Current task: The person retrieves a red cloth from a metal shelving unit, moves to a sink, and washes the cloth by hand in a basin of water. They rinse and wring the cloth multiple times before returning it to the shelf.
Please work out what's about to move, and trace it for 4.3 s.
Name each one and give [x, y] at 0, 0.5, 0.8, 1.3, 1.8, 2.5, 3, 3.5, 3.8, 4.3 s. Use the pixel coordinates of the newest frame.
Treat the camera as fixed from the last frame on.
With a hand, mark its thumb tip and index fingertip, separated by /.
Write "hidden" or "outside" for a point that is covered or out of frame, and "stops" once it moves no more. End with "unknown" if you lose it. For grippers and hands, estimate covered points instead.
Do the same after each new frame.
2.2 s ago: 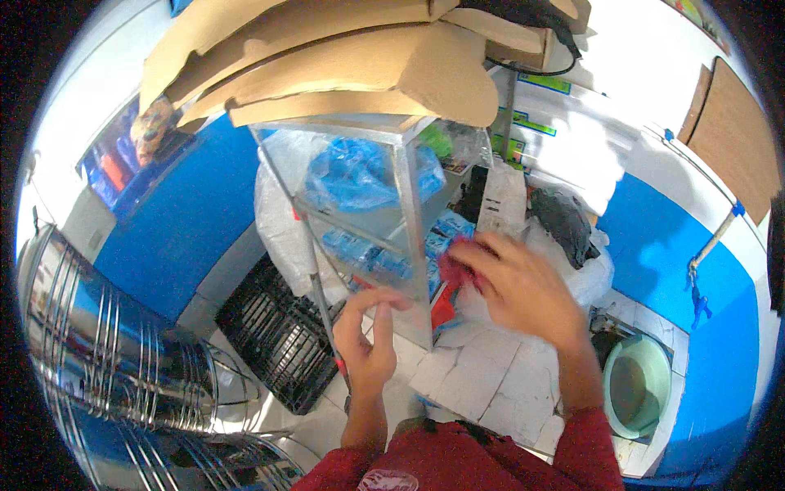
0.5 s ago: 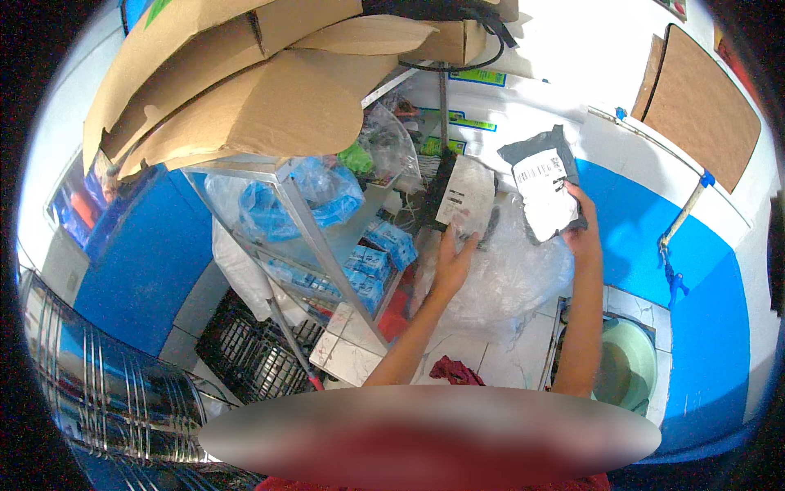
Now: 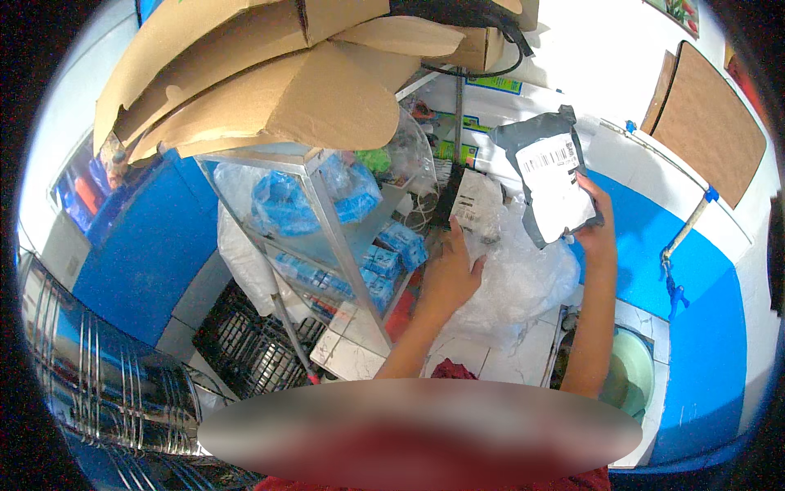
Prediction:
gray mailer bag with barcode label: [549, 178] [552, 182] [560, 188] [573, 212] [570, 211] [478, 177] [439, 180] [397, 170] [388, 178] [384, 160]
left hand: [482, 257]/[460, 226] [535, 258]/[525, 234] [528, 250]/[514, 221] [556, 241]/[554, 215] [521, 240]/[526, 210] [450, 230]/[430, 187] [439, 238]/[392, 187] [425, 208]/[388, 179] [417, 200]/[410, 184] [431, 193]/[379, 160]
right hand: [580, 180]/[565, 172] [585, 182]/[568, 174] [594, 193]/[582, 180] [602, 224]/[592, 208] [604, 222]/[587, 205] [524, 170]/[497, 161] [470, 137]/[449, 141] [413, 104]/[392, 120] [431, 123]/[414, 114] [376, 151]/[382, 121]

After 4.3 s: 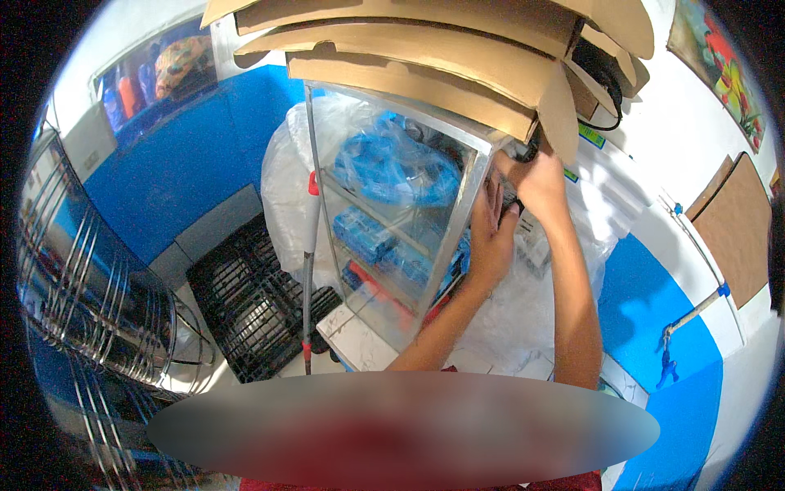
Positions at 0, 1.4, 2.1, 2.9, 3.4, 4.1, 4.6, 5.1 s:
red cloth: [450, 368] [450, 378] [459, 196] [494, 214] [574, 382] [583, 435] [604, 435] [602, 426]
gray mailer bag with barcode label: [503, 166] [475, 141] stops
left hand: [518, 208]/[480, 161] [509, 290]/[516, 257] [426, 294]/[415, 267] [436, 281]/[411, 258] [546, 371]/[554, 359] [578, 426]/[586, 418] [593, 426]/[602, 417] [658, 387]/[668, 370]
right hand: [490, 154]/[501, 129] [448, 389]/[453, 372] [473, 211]/[477, 185] [517, 230]/[519, 204] [601, 380]/[597, 363] [597, 448]/[599, 445] [617, 456]/[611, 440] [621, 426]/[610, 418]

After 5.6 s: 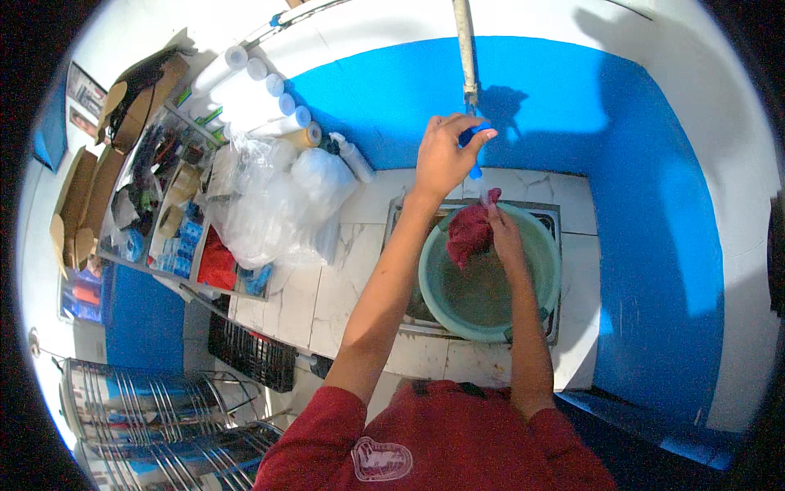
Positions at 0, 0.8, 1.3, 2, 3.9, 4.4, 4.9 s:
red cloth: [470, 232] [490, 235] [482, 235] [486, 230] [517, 244] [513, 236] [489, 211]
left hand: [486, 135]/[474, 122] [491, 211]/[491, 210] [483, 201]/[488, 199] [461, 177]/[464, 181] [452, 192]/[469, 190] [476, 200]/[489, 193] [485, 224]/[489, 217]
right hand: [493, 207]/[486, 210] [506, 204]/[502, 207] [497, 209]/[492, 206] [516, 228]/[524, 228] [578, 240]/[561, 221] [532, 225]/[526, 214] [503, 194]/[489, 195]

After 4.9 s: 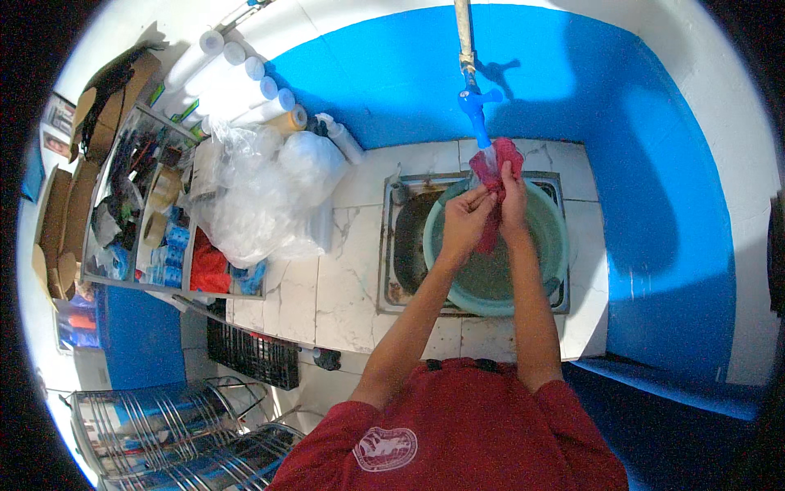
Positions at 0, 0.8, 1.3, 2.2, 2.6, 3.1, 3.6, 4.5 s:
red cloth: [494, 182] [496, 181] [508, 195] [498, 183] [483, 183] [491, 192] [495, 201] [468, 206]
left hand: [493, 195]/[495, 189] [477, 184]/[486, 169] [481, 200]/[488, 182] [489, 186]/[506, 187] [471, 182]/[489, 182] [477, 176]/[496, 183] [508, 204]/[503, 198] [472, 176]/[470, 187]
right hand: [506, 164]/[491, 166] [496, 188]/[489, 182] [558, 184]/[537, 165] [497, 198]/[493, 187] [485, 196]/[475, 191] [489, 196]/[487, 196] [521, 129]/[524, 117] [496, 231]/[479, 229]

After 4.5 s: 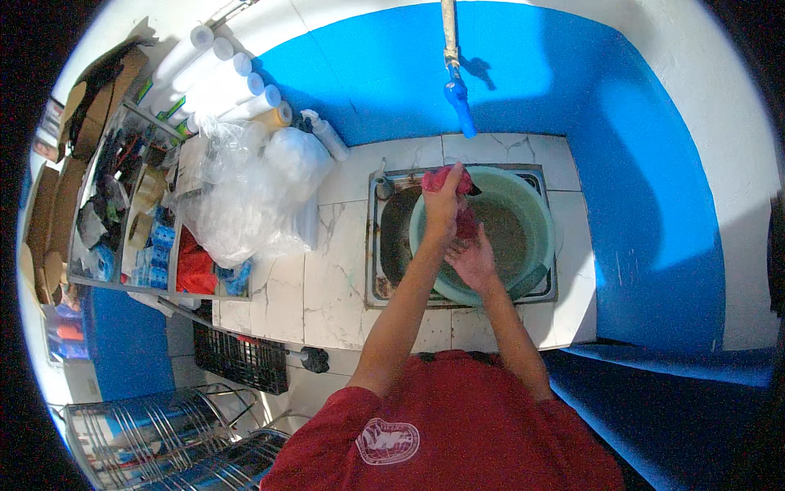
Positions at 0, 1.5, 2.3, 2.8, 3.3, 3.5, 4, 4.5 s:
red cloth: [454, 196] [480, 202] [492, 222] [479, 228] [482, 233] [474, 212] [502, 214] [482, 219]
left hand: [457, 167]/[456, 178] [489, 230]/[486, 198] [506, 230]/[509, 202] [489, 194]/[500, 211] [496, 236]/[482, 239] [491, 197]/[482, 213] [519, 200]/[509, 205] [502, 200]/[497, 216]
right hand: [481, 222]/[464, 220] [467, 197]/[478, 184] [499, 195]/[491, 183] [452, 246]/[439, 231] [446, 266]/[442, 257] [457, 273]/[442, 261] [515, 214]/[486, 201] [513, 209]/[470, 193]

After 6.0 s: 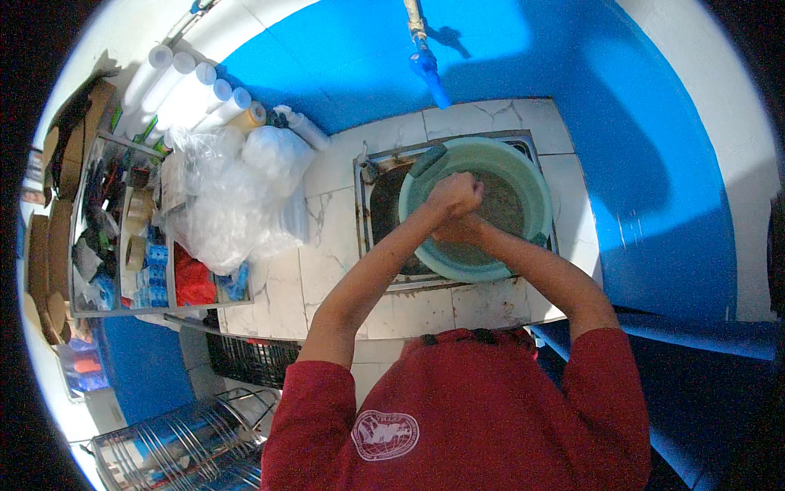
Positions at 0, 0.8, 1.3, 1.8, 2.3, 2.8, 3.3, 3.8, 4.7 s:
red cloth: [471, 196] [459, 207] [480, 208] [450, 211] [448, 212] [430, 193] [418, 185] [429, 199] [460, 228]
left hand: [482, 187]/[469, 194] [434, 167]/[441, 188] [447, 197]/[456, 195] [411, 187]/[427, 186] [380, 186]/[398, 184] [329, 174]/[345, 174] [285, 177]/[295, 168] [320, 144]/[329, 136] [430, 198]/[470, 186]
right hand: [441, 232]/[436, 225] [485, 200]/[488, 194] [498, 193]/[502, 181] [501, 200]/[500, 205] [494, 218]/[502, 208] [493, 163]/[497, 167] [519, 140]/[524, 148] [543, 152]/[497, 149] [462, 192]/[479, 200]

